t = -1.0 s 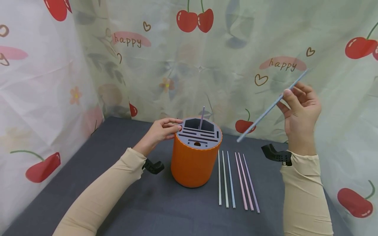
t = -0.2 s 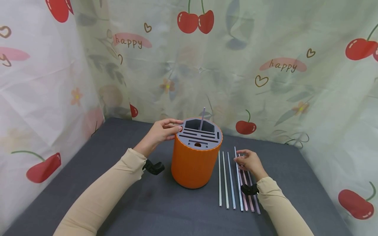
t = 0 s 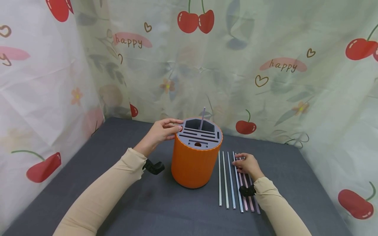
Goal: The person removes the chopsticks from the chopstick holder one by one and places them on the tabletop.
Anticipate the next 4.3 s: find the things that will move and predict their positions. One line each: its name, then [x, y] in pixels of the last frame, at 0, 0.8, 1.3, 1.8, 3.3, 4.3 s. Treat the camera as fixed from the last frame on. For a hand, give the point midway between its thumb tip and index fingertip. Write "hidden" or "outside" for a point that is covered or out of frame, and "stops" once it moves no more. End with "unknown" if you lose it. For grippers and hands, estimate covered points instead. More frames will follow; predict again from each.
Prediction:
light purple chopstick: [203, 119] [203, 119] [203, 119] [203, 119] [207, 118] [262, 159]
right hand: [233, 158] [232, 161] [232, 159] [231, 113] [208, 112] [255, 135]

